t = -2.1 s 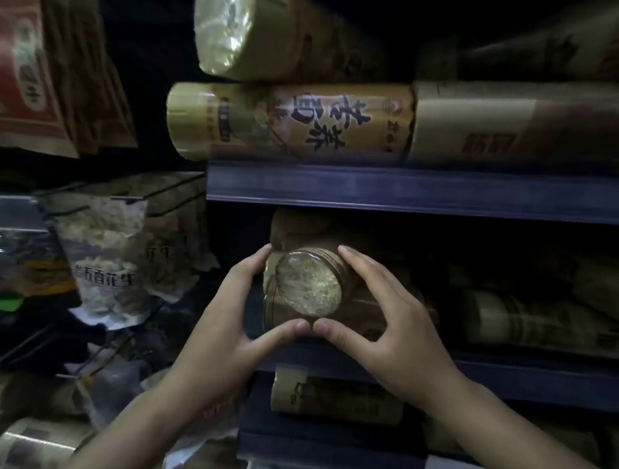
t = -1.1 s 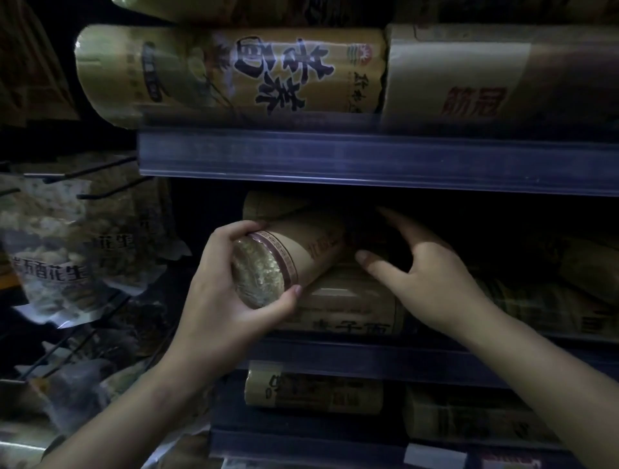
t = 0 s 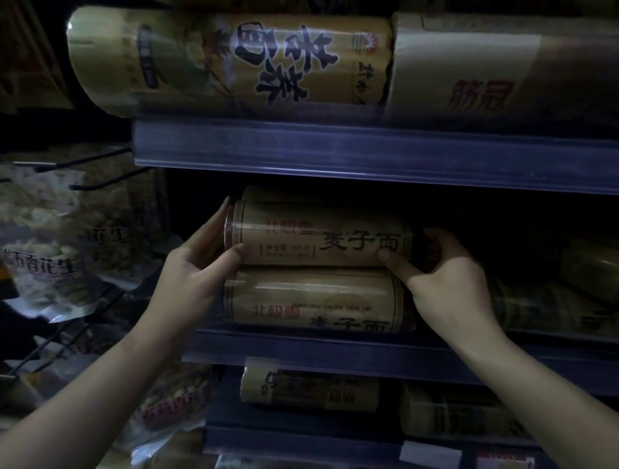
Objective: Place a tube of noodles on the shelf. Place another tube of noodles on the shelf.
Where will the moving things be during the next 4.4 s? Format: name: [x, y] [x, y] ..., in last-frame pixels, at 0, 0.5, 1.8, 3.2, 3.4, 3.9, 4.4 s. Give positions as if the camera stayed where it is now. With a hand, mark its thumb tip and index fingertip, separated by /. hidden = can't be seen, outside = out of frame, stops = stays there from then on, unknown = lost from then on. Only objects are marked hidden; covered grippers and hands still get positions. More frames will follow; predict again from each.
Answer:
brown noodle tube with green bands and round logo: [585, 269] [585, 269] [585, 269] [597, 259] [595, 261] [581, 259] [541, 252]
left hand: [242, 248]/[232, 200] [244, 241]/[238, 201] [308, 269]/[293, 212] unknown
right hand: [382, 250]/[415, 229] [380, 250]/[411, 231] [535, 311]/[547, 232] outside outside outside outside

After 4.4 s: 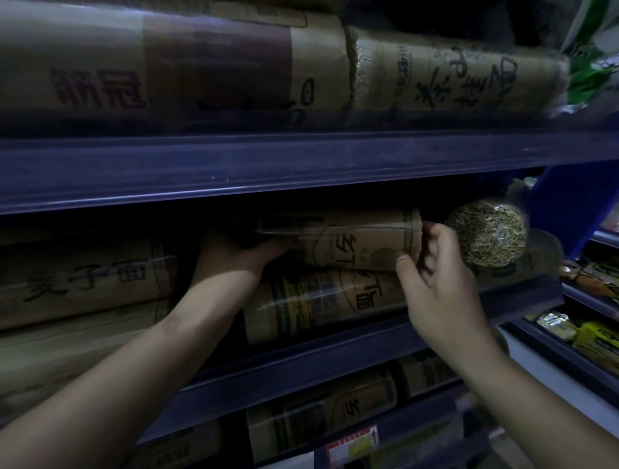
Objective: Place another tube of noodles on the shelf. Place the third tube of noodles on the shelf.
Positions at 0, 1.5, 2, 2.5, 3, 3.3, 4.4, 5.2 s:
brown noodle tube with green bands and round logo: [334, 240] [314, 242] stops
tan noodle tube with black calligraphy and clear ends: [488, 230] [488, 230] [488, 230] [488, 230] [488, 230] [488, 223] [483, 211] [470, 216]
left hand: [289, 235]/[270, 210] [290, 276]/[248, 229] [439, 295]/[365, 204] [554, 286]/[466, 204] [550, 271]/[480, 198] [540, 255]/[485, 195] [472, 237]/[472, 179] [431, 243]/[447, 190]
right hand: [399, 254]/[407, 232] [390, 234]/[396, 204] [515, 264]/[520, 215] outside [597, 246]/[589, 204] [543, 200]/[537, 182] [534, 198]/[542, 196] [517, 215]/[538, 201]

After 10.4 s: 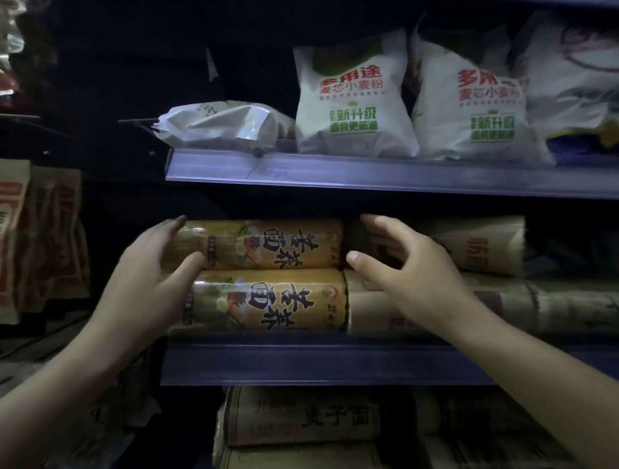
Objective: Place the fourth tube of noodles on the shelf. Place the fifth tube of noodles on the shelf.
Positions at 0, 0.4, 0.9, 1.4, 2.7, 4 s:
beige and brown noodle tube with red lettering: [447, 245] [447, 245] [453, 241] [445, 243] [448, 246] [433, 248]
left hand: [198, 253]/[184, 214] [400, 268]/[380, 231] [435, 252]/[406, 205] [414, 241]/[395, 206] [440, 279]/[407, 223] [372, 269]/[364, 257]
right hand: [351, 255]/[362, 213] [521, 285]/[523, 240] [507, 259]/[528, 214] [509, 255]/[520, 225] [513, 259]/[513, 236] [485, 276]/[501, 262]

